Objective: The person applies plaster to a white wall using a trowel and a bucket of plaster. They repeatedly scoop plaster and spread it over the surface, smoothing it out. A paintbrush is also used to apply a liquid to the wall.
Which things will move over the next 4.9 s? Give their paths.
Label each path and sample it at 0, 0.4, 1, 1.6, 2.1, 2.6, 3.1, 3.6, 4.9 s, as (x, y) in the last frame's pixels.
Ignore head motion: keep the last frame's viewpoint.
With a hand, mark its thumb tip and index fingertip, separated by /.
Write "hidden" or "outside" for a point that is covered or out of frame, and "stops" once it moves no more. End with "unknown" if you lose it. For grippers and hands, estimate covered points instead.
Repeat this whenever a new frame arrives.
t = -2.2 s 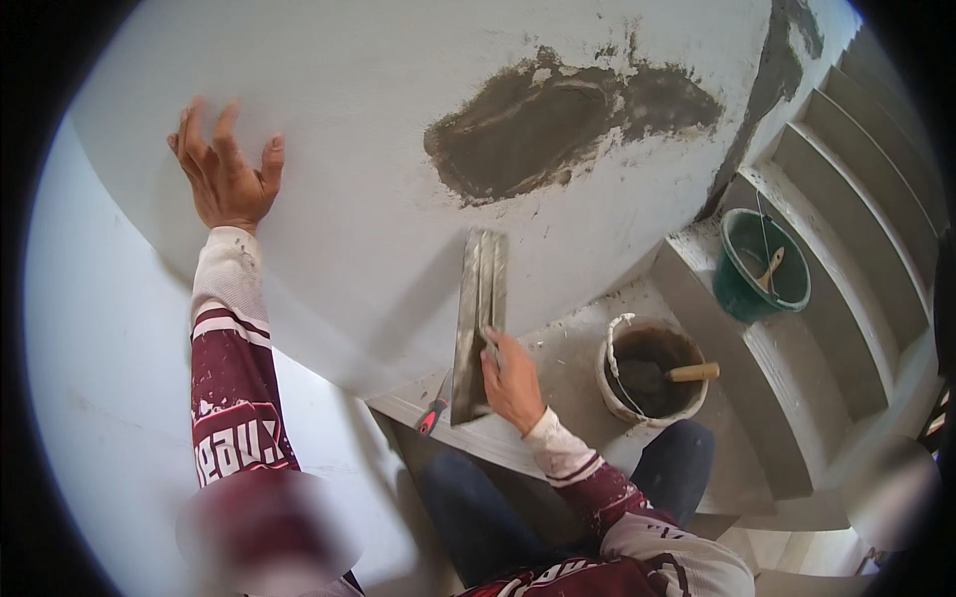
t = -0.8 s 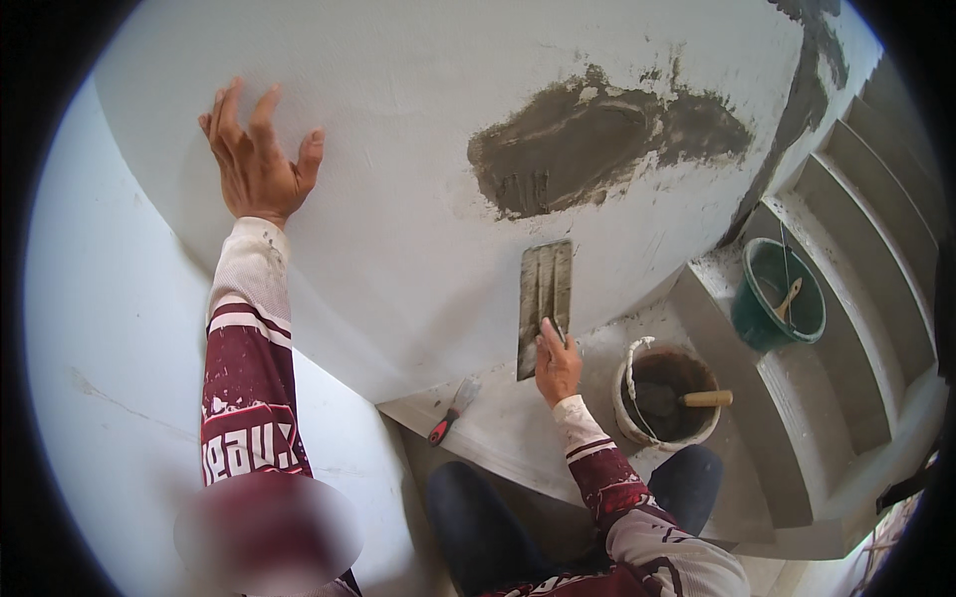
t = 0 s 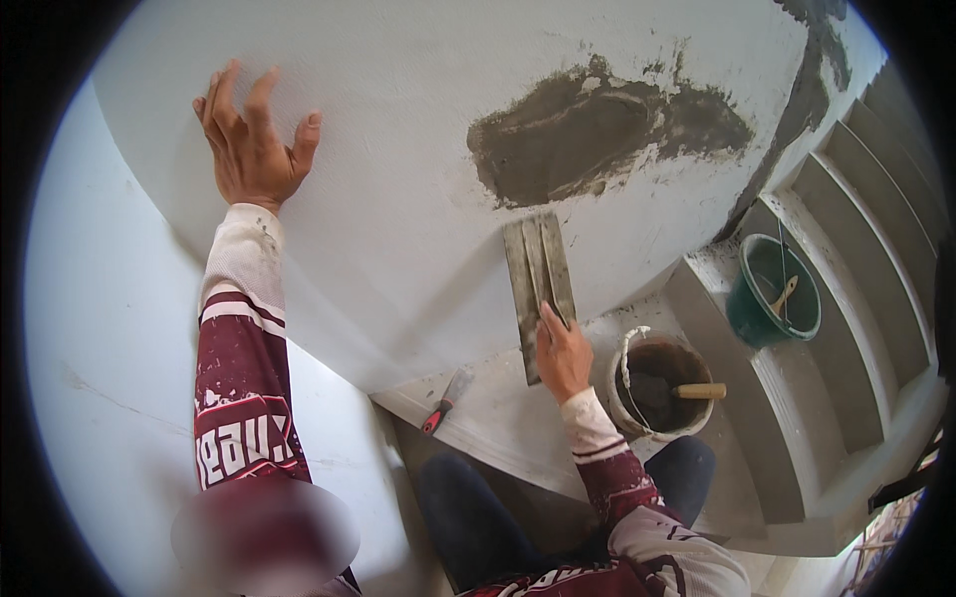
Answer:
rectangular metal plastering trowel: (539, 296) (543, 279) (534, 282) (622, 300) (667, 196) (663, 214) (680, 217) (693, 393) (798, 307)
right hand: (542, 327)/(545, 304) (544, 315)/(549, 292) (537, 319)/(540, 297) (651, 308)/(611, 295) (678, 226)/(695, 203) (668, 231)/(683, 215) (687, 242)/(703, 226) (733, 380)/(732, 371) (817, 312)/(832, 314)

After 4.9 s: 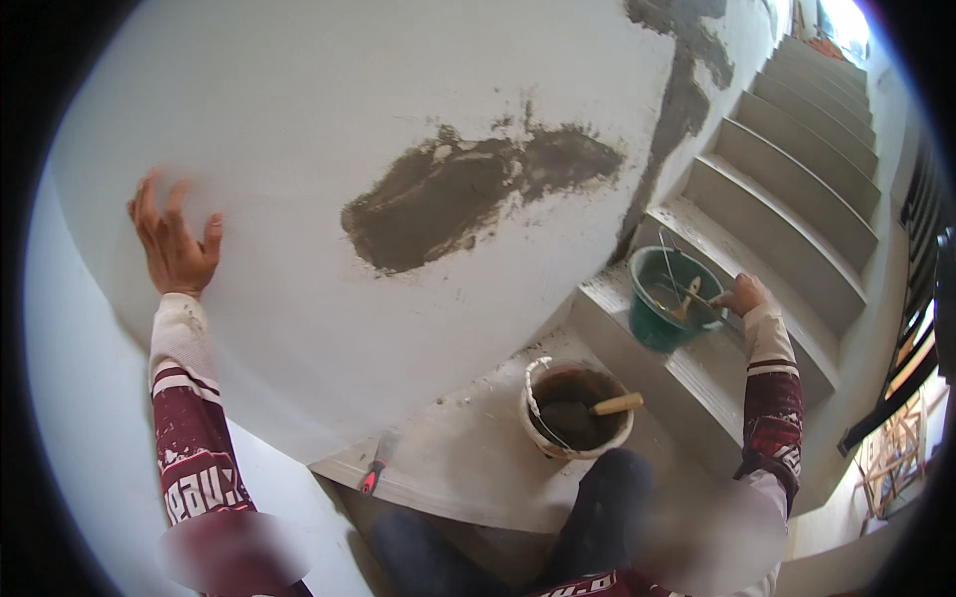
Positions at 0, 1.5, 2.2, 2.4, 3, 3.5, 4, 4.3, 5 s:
rectangular metal plastering trowel: (698, 301) (464, 265) (422, 237) (476, 242) (446, 248) (456, 224) (458, 266) (433, 228) (401, 268)
right hand: (718, 300)/(735, 298) (464, 296)/(469, 273) (430, 277)/(433, 251) (464, 271)/(471, 248) (447, 279)/(450, 259) (456, 254)/(460, 233) (452, 302)/(457, 279) (431, 257)/(437, 232) (407, 307)/(407, 281)

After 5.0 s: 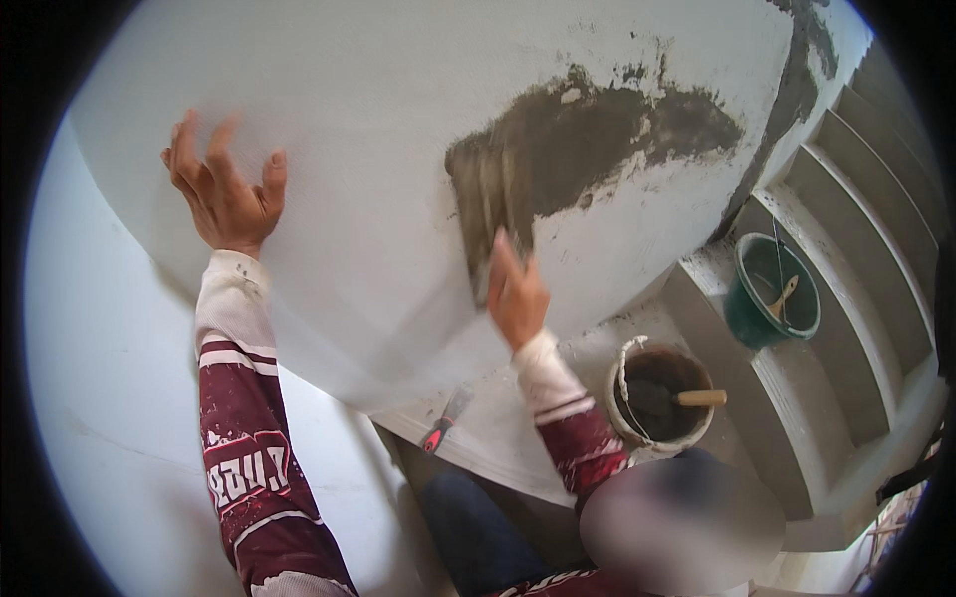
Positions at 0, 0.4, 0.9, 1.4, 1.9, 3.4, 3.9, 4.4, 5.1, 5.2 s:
rectangular metal plastering trowel: (494, 221) (549, 207) (536, 166) (634, 118) (570, 112) (550, 188) (659, 115) (484, 364) (504, 374) (526, 338)
left hand: (281, 145)/(236, 111) (277, 139)/(232, 102) (263, 145)/(219, 108) (266, 142)/(218, 107) (266, 149)/(222, 116) (263, 148)/(215, 112) (270, 138)/(226, 104) (273, 143)/(229, 110) stops
right hand: (498, 266)/(501, 237) (540, 246)/(550, 220) (529, 206)/(540, 174) (634, 126)/(642, 111) (571, 137)/(577, 114) (536, 230)/(549, 201) (656, 118)/(657, 113) (487, 387)/(499, 366) (507, 387)/(512, 382) (525, 357)/(532, 349)

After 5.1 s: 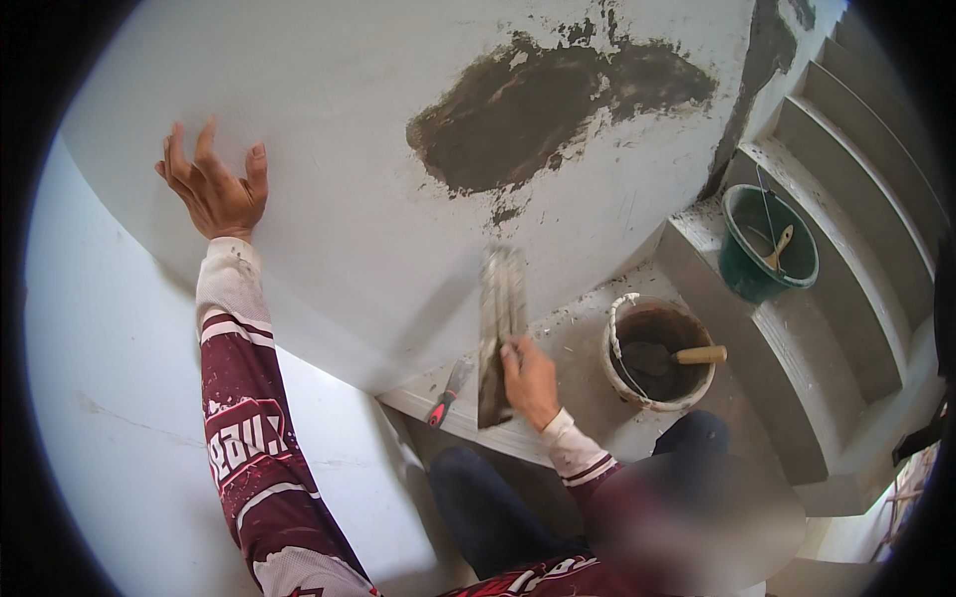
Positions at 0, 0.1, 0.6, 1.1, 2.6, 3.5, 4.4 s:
rectangular metal plastering trowel: (502, 337) (520, 300) (634, 315) (816, 260) (678, 382) (723, 371) (731, 352)
right hand: (505, 350)/(511, 346) (520, 318)/(528, 311) (648, 358)/(663, 327) (830, 256)/(841, 247) (676, 365)/(686, 367) (779, 389)/(770, 385) (770, 384)/(761, 372)

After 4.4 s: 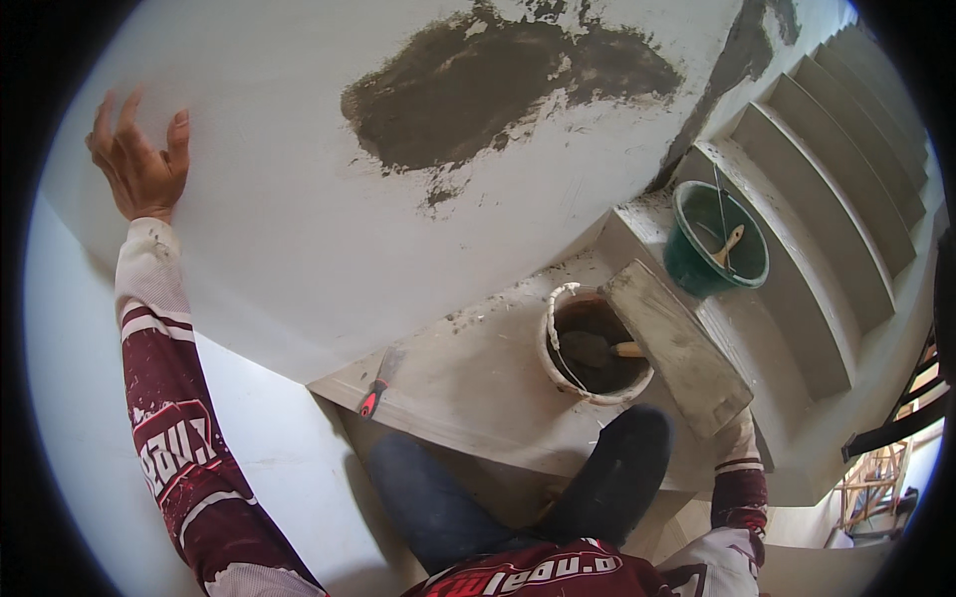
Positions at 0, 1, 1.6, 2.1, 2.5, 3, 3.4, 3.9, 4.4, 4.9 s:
rectangular metal plastering trowel: (677, 348) (432, 222) (419, 243) (435, 210) (457, 190) (452, 248) (442, 152) (443, 137) (434, 76) (431, 62)
right hand: (717, 382)/(707, 370) (452, 269)/(452, 242) (441, 284)/(434, 257) (448, 264)/(444, 229) (463, 254)/(466, 218) (452, 291)/(456, 263) (440, 197)/(444, 168) (440, 186)/(441, 150) (426, 142)/(429, 104) (419, 129)/(426, 91)

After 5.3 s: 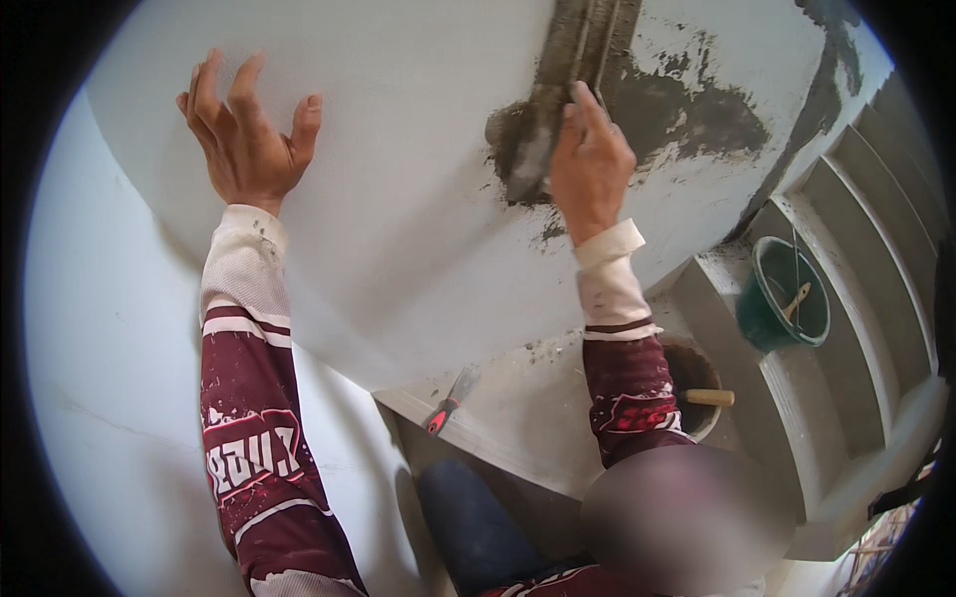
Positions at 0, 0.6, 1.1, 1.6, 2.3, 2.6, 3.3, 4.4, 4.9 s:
rectangular metal plastering trowel: (575, 82) (522, 137) (529, 186) (634, 171) (564, 139) (596, 144) (680, 162) (511, 305) (754, 147)
right hand: (558, 145)/(566, 110) (535, 181)/(543, 150) (535, 224)/(542, 194) (612, 198)/(622, 176) (552, 186)/(566, 158) (597, 186)/(608, 161) (680, 171)/(668, 171) (520, 341)/(538, 308) (769, 186)/(787, 181)

